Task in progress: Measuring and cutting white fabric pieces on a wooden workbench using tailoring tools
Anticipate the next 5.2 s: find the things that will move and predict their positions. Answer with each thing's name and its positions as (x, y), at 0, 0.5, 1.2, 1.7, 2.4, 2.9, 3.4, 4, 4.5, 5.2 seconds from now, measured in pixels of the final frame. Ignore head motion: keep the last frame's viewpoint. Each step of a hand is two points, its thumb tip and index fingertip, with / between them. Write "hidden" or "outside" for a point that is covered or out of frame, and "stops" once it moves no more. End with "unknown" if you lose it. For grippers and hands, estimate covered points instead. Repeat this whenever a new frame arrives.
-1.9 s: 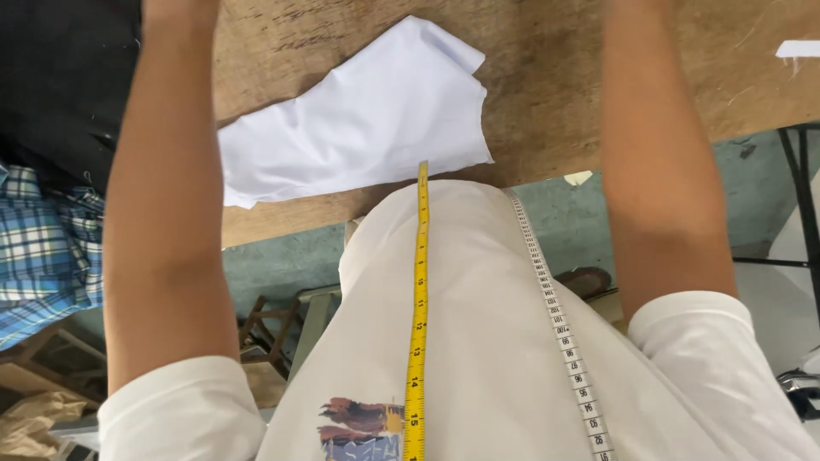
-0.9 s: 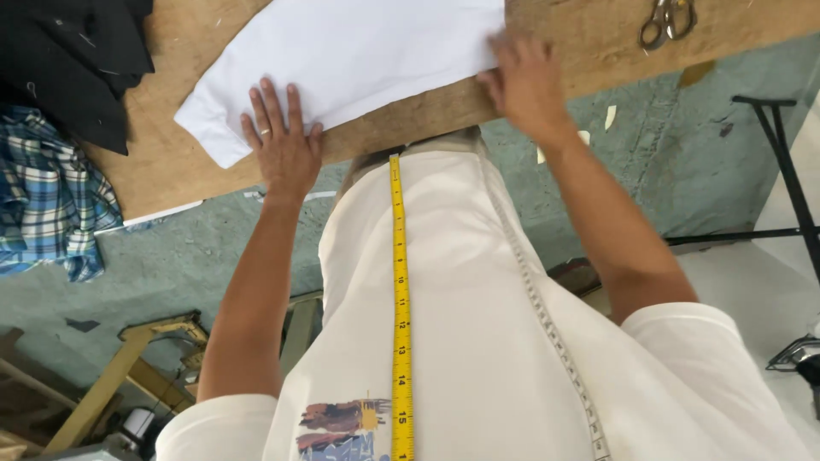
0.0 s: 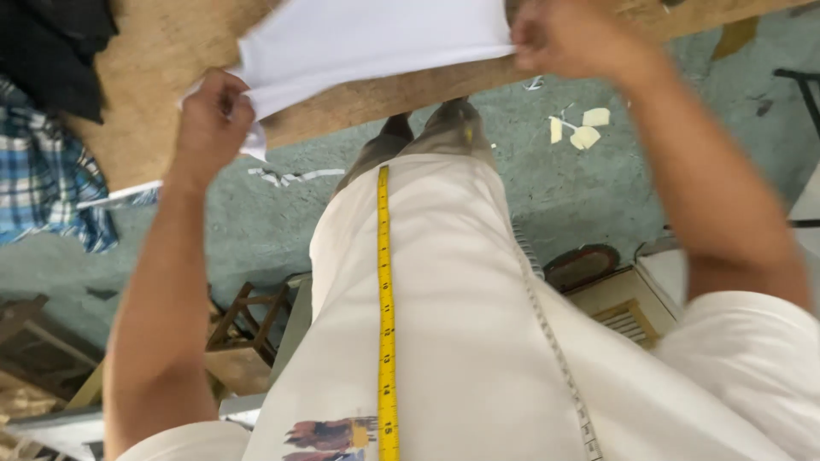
white fabric piece: (372, 45) outside outside outside outside (313, 27) (302, 52) (355, 52) (325, 42) (325, 42)
left hand: (245, 101)/(247, 98) outside outside (205, 6)/(189, 6) (160, 55)/(161, 31) (311, 69)/(271, 20) (462, 86)/(451, 26) (343, 105)/(298, 73) (398, 106)/(356, 71) (500, 53)/outside

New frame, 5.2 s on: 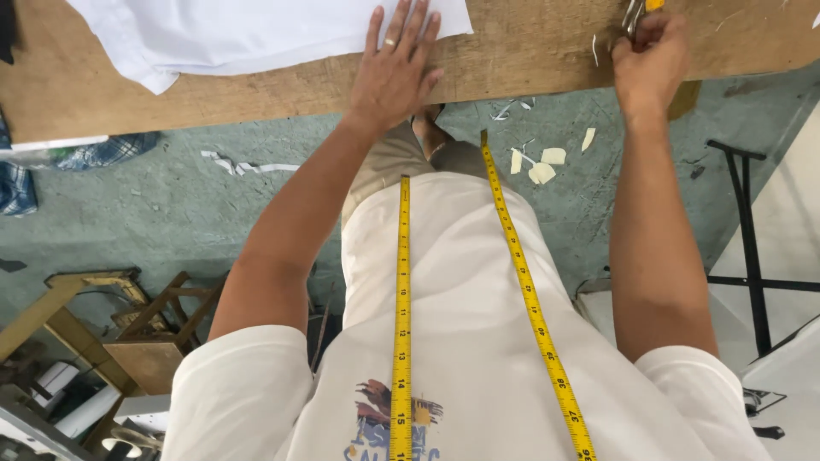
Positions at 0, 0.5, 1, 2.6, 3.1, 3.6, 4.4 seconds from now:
metal tailoring scissors: (635, 15) (490, 112) (503, 136) (485, 104) (486, 103) (484, 99) (479, 91)
right hand: (620, 42)/(638, 28) (477, 143)/(505, 147) (489, 169)/(509, 173) (462, 135)/(499, 143) (464, 137)/(501, 143) (459, 130)/(498, 139) (454, 121)/(492, 135)

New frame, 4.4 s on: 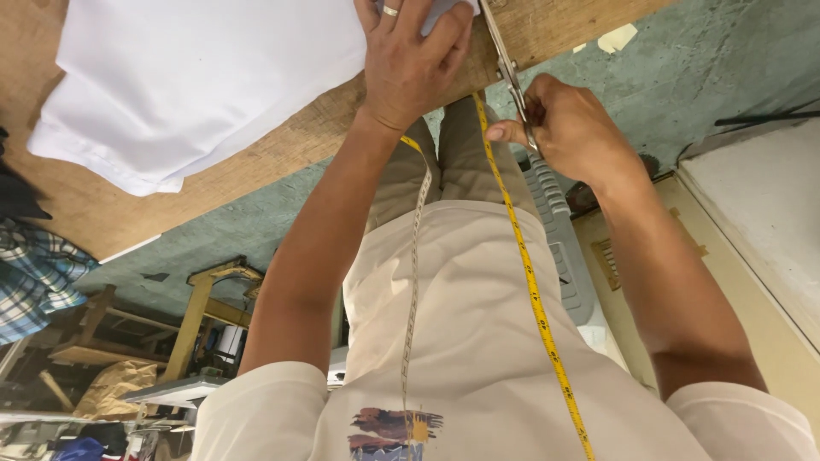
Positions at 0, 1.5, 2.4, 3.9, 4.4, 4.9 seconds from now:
metal tailoring scissors: (507, 72) (480, 63) (486, 62) (629, 97) (546, 72) (532, 93)
left hand: (458, 10)/(462, 14) (447, 26)/(441, 27) (446, 20)/(446, 20) (483, 52)/(447, 8) unknown
right hand: (484, 129)/(538, 126) (448, 115)/(501, 112) (464, 123)/(504, 120) (606, 138)/(655, 138) (548, 120)/(571, 120) (547, 150)/(571, 142)

